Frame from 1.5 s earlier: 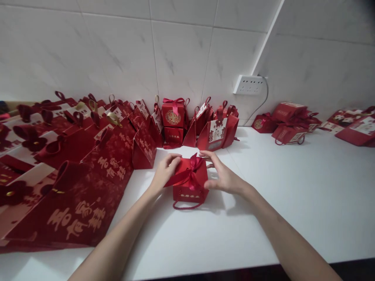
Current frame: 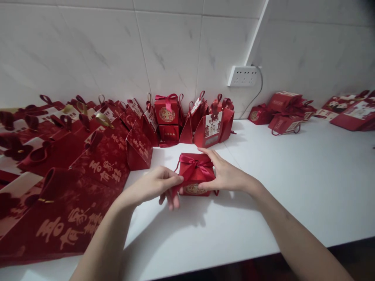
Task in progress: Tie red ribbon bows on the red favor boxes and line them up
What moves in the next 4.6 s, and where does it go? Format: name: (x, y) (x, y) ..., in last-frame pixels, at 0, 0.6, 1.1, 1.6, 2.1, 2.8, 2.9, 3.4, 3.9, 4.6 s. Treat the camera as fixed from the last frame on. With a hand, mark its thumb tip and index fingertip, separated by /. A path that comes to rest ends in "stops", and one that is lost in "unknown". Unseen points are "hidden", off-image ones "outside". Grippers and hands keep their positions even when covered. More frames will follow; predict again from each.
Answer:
red favor box with ribbon bow and gold emblem: (196, 173) (196, 172) (195, 172) (191, 172) (190, 172) (193, 171) (194, 171) (195, 171) (195, 170) (214, 146)
left hand: (187, 179)/(177, 195) (188, 188)/(177, 206) (191, 162)/(183, 149) (190, 166)/(177, 147) (195, 166)/(177, 150) (180, 157)/(176, 168) (179, 157)/(176, 169) (176, 159)/(175, 169) (178, 158)/(177, 167) (174, 157)/(176, 158)
right hand: (199, 188)/(198, 148) (211, 161)/(208, 144) (203, 180)/(217, 195) (203, 175)/(211, 184) (205, 179)/(216, 182) (204, 155)/(205, 151) (204, 155)/(205, 151) (206, 154)/(210, 152) (201, 189)/(198, 146) (222, 143)/(203, 152)

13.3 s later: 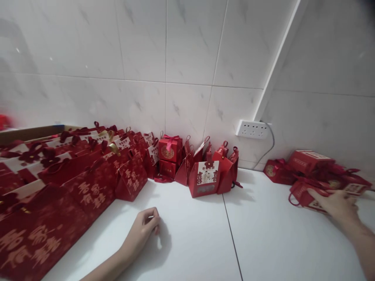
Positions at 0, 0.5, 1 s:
red favor box with ribbon bow and cord loop: hidden (247, 221) (143, 233)
left hand: (161, 216)/(154, 227) (165, 226)/(159, 232) (135, 193)/(148, 193)

